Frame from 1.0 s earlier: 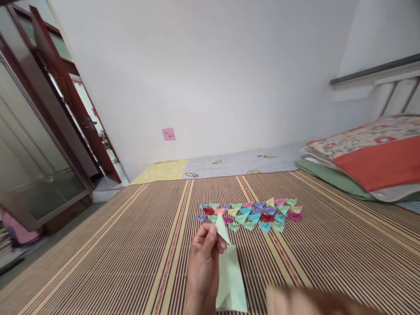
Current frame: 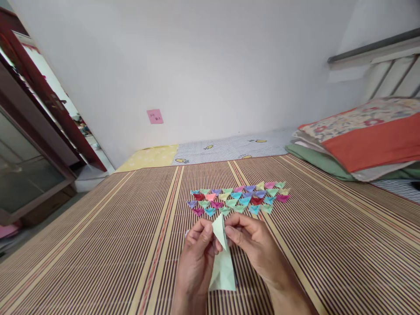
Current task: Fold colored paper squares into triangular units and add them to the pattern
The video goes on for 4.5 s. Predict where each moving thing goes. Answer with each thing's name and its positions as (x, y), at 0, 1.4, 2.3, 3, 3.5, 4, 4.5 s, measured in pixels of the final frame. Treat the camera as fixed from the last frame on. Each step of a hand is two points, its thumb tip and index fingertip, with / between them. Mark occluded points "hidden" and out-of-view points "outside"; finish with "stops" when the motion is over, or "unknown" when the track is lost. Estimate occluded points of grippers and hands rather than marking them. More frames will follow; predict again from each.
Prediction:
light green folded paper: (220, 231) (217, 230) (230, 232) (224, 230) (217, 234) stops
left hand: (213, 224)/(213, 237) (223, 230)/(215, 215) (236, 230)/(238, 254) (224, 228)/(224, 242) (217, 226)/(214, 238) (217, 226)/(212, 234) (215, 226)/(210, 237)
right hand: (225, 227)/(224, 235) (225, 224)/(221, 227) (231, 219)/(230, 228) (230, 225)/(232, 239) (221, 236)/(229, 249) (220, 238)/(230, 250) (220, 233)/(227, 248)

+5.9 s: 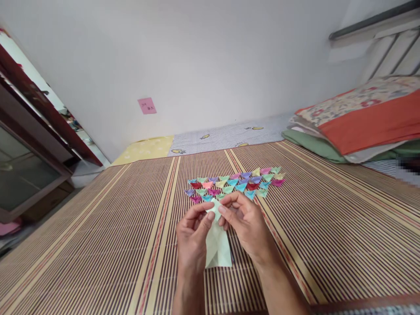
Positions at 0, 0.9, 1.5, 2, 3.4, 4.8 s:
left hand: (214, 212)/(210, 205) (210, 215)/(212, 212) (210, 213)/(209, 214) (210, 212)/(203, 212) (212, 211)/(208, 221) (209, 213)/(206, 210)
right hand: (218, 206)/(222, 206) (217, 212)/(215, 216) (214, 210)/(218, 220) (213, 211)/(218, 216) (213, 217)/(224, 229) (219, 210)/(214, 211)

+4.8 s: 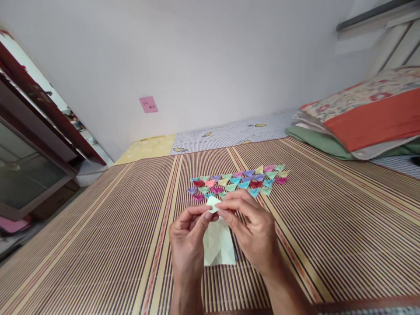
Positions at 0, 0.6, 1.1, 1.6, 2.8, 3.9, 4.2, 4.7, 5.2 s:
right hand: (222, 208)/(217, 210) (226, 207)/(220, 198) (229, 208)/(216, 204) (226, 209)/(218, 206) (222, 209)/(221, 214) (218, 208)/(222, 215) (216, 209)/(218, 210) (221, 210)/(222, 217) (220, 210)/(223, 215)

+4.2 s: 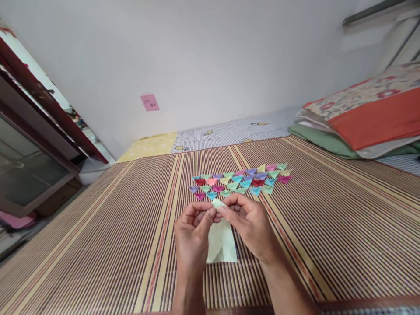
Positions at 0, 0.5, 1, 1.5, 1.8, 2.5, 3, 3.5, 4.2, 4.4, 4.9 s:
light green folded paper: (218, 206) (217, 205) (217, 206) (220, 207) (221, 209) (219, 208) (220, 215) (224, 215) (223, 212) (224, 213) (229, 216)
left hand: (217, 207)/(212, 207) (217, 208)/(213, 208) (217, 208)/(213, 209) (221, 208)/(217, 207) (219, 208)/(221, 216) (215, 207)/(216, 217) (221, 213)/(217, 215) (223, 209)/(221, 215) (221, 209)/(222, 211) (223, 210)/(225, 215) (227, 210)/(229, 220)
right hand: (219, 207)/(220, 208) (223, 208)/(225, 215) (223, 207)/(226, 212) (223, 205)/(224, 212) (223, 205)/(225, 213) (223, 206)/(228, 221) (225, 211)/(221, 214) (227, 204)/(227, 215) (234, 208)/(230, 213) (234, 208)/(233, 217) (233, 209)/(234, 218)

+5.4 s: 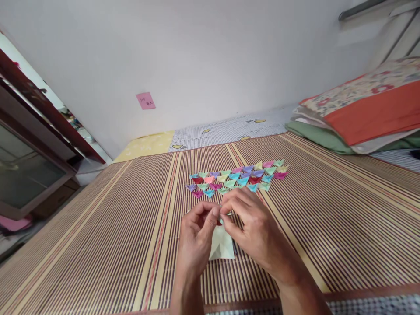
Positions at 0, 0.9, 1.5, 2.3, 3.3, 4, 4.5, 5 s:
left hand: (220, 206)/(225, 212) (211, 207)/(216, 207) (220, 208)/(213, 209) (215, 210)/(214, 212) (221, 211)/(225, 215) (218, 211)/(224, 216) (219, 209)/(227, 213) (216, 209)/(223, 212)
right hand: (227, 208)/(225, 219) (228, 209)/(226, 217) (223, 210)/(221, 216) (222, 212)/(222, 223) (227, 210)/(224, 215) (230, 209)/(224, 212) (238, 206)/(236, 212) (236, 204)/(237, 210)

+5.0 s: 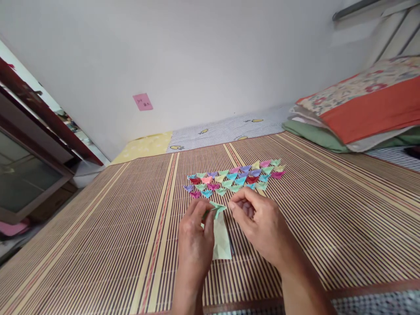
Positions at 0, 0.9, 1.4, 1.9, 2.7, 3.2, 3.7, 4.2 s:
light green folded paper: (217, 209) (220, 209) (218, 209) (217, 216) (231, 201) (189, 176) (183, 181) (184, 184)
left hand: (212, 210)/(219, 213) (216, 217)/(210, 202) (217, 214)/(211, 206) (216, 209)/(214, 202) (173, 199)/(177, 198) (153, 208)/(154, 204) stops
right hand: (232, 204)/(233, 210) (234, 205)/(232, 211) (231, 206)/(230, 213) (225, 209)/(226, 216) (243, 200)/(237, 206) (198, 173)/(195, 176) (183, 180)/(183, 175) (185, 180)/(184, 174)

